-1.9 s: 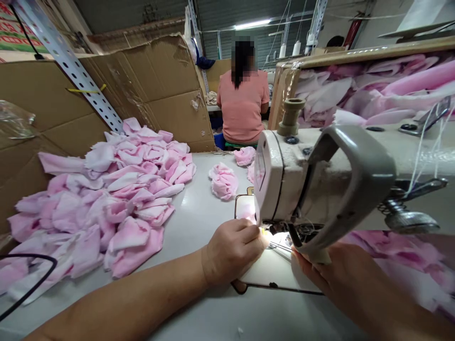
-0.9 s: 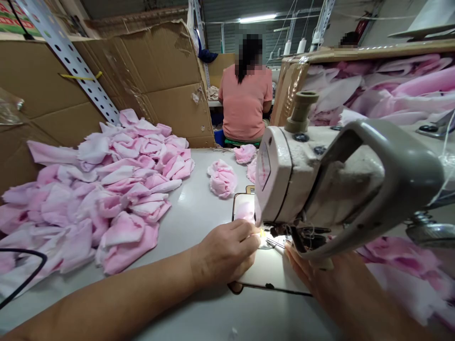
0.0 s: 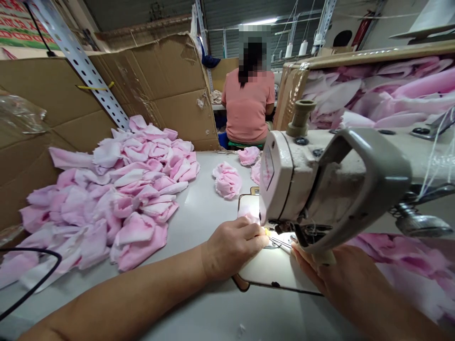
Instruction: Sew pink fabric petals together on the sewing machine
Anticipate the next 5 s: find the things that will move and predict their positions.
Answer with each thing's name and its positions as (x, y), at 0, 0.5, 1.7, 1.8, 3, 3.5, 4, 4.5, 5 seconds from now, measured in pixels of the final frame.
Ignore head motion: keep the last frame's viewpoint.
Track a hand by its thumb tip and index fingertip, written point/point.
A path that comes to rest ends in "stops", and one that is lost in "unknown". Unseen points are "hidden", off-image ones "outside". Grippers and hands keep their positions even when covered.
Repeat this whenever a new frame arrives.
metal tweezers: (284, 244) (285, 246) hidden hidden (283, 256) (281, 254) (279, 252) (276, 263) (278, 263)
pink fabric flower: (252, 218) (251, 221) (248, 221) (248, 219) (251, 223) (249, 220) (259, 239) (258, 229) (255, 226)
left hand: (264, 245)/(265, 246) (264, 246)/(266, 247) (260, 247)/(264, 251) (262, 247)/(263, 250) (261, 246)/(263, 248) (262, 244)/(264, 247) (261, 246)/(254, 244) (261, 243)/(261, 252) (260, 251)/(261, 255)

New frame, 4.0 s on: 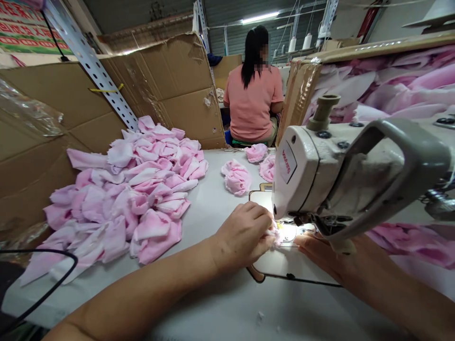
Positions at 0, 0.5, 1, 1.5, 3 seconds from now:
metal tweezers: (293, 243) (290, 254) (292, 254) (293, 253) (294, 244)
pink fabric flower: (273, 231) (271, 222) (268, 219) (267, 217) (268, 222)
left hand: (275, 238)/(268, 236) (276, 235)/(275, 243) (274, 243)/(275, 247) (273, 233)/(276, 241) (278, 235)/(274, 234)
right hand: (306, 242)/(317, 259) (306, 253)/(311, 268) (307, 254)/(309, 266) (307, 250)/(311, 266) (312, 245)/(309, 253)

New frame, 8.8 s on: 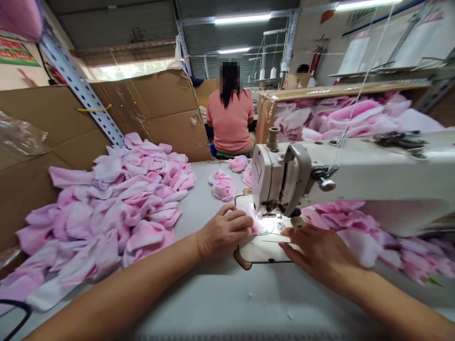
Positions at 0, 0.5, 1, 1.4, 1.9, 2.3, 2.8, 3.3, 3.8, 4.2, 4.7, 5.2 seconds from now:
metal tweezers: (279, 242) (272, 237) (268, 237) (269, 235) (271, 238) (270, 236) (271, 237) (272, 238) (274, 233) (273, 232) (271, 240) (272, 240)
pink fabric flower: (252, 224) (255, 225) (255, 224) (256, 225) (256, 220) (258, 222) (252, 216) (249, 215) (249, 212) (251, 212) (249, 214) (250, 216)
left hand: (249, 233)/(248, 235) (258, 246)/(257, 243) (258, 225)/(251, 226) (255, 229)/(249, 228) (261, 236)/(257, 241) (262, 230)/(255, 232) (262, 235)/(264, 237) (259, 239)/(264, 236) (260, 235)/(266, 232) (256, 226)/(255, 230) (260, 235)/(261, 236) (260, 237)/(259, 236)
right hand: (286, 242)/(282, 235) (280, 234)/(286, 243) (276, 233)/(286, 248) (278, 232)/(287, 247) (280, 233)/(287, 248) (281, 231)/(288, 247) (280, 235)/(289, 249) (281, 235)/(288, 247) (282, 232)/(284, 234) (283, 231)/(288, 237) (280, 240)/(290, 251) (283, 238)/(291, 249)

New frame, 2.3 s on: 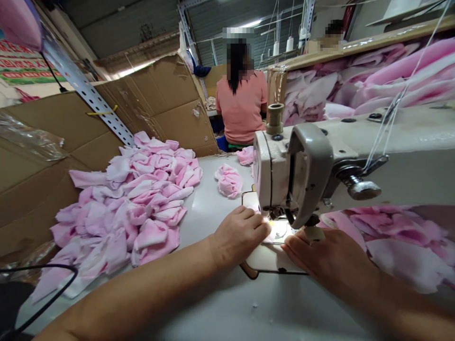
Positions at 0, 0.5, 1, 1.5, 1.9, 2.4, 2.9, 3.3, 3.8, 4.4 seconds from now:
metal tweezers: (278, 243) (280, 245) (282, 243) (284, 237) (284, 237) (280, 246) (282, 247) (289, 239) (288, 237) (292, 237)
pink fabric flower: (264, 224) (258, 217) (255, 215) (254, 212) (256, 212) (255, 215) (256, 216) (255, 217) (261, 219) (259, 218)
left hand: (269, 234)/(262, 236) (269, 241)/(272, 242) (267, 244)/(272, 241) (267, 240)/(275, 236) (262, 229)/(261, 233) (267, 240)/(269, 241) (266, 242)/(266, 241) (270, 245)/(272, 237) (262, 241)/(263, 237) (262, 235)/(265, 238)
right hand: (291, 239)/(301, 258) (290, 244)/(302, 259) (292, 242)/(302, 257) (294, 238)/(297, 239) (295, 237)/(302, 243) (291, 247)/(303, 261) (295, 247)/(305, 259) (303, 240)/(311, 251) (300, 238)/(312, 250) (302, 243)/(311, 247)

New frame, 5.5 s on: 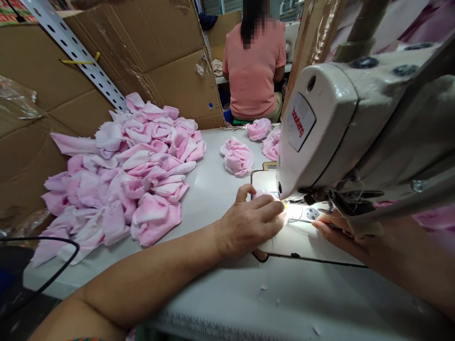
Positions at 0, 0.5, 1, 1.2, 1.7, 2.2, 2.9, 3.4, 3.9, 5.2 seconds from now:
metal tweezers: (309, 222) (308, 217) (307, 212) (305, 210) (376, 205) outside outside (343, 249) (313, 232) hidden
small pink fabric petal: hidden hidden hidden hidden hidden hidden outside (316, 245) (289, 228) (280, 211)
left hand: (278, 218)/(282, 221) (279, 219)/(284, 226) (282, 222)/(287, 227) (281, 222)/(286, 227) (283, 223)/(294, 226) (281, 219)/(290, 225) (282, 224)/(289, 230) (286, 235)/(285, 225) (281, 228)/(282, 227) (280, 212)/(274, 219)

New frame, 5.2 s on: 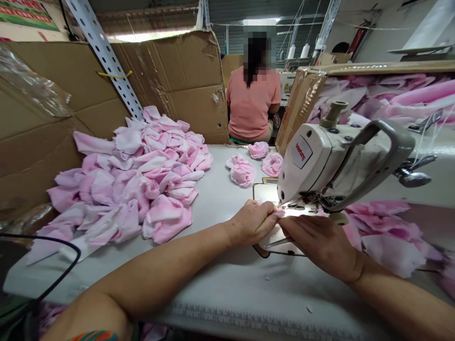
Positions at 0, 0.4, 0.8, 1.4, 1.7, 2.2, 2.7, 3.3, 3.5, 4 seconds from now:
metal tweezers: hidden (309, 241) (304, 233) (282, 228) (283, 229) (298, 241) (335, 282) (317, 263) (313, 260) (309, 269)
small pink fabric petal: (281, 214) (279, 218) (279, 220) (277, 221) (277, 221) (287, 226) (304, 225) (293, 226) (290, 224) (289, 226)
left hand: (281, 214)/(276, 221) (278, 214)/(274, 221) (279, 213)/(276, 222) (277, 212)/(274, 223) (276, 212)/(272, 224) (276, 214)/(277, 219) (279, 230)/(285, 227) (280, 226)/(281, 225) (283, 224)/(281, 224) (285, 224)/(284, 223)
right hand: (293, 229)/(277, 224) (303, 244)/(301, 241) (306, 237)/(303, 243) (282, 236)/(281, 239) (283, 239)/(282, 241) (294, 247)/(298, 267) (311, 241)/(313, 256) (297, 230)/(302, 246) (294, 230)/(297, 245) (289, 229)/(292, 242)

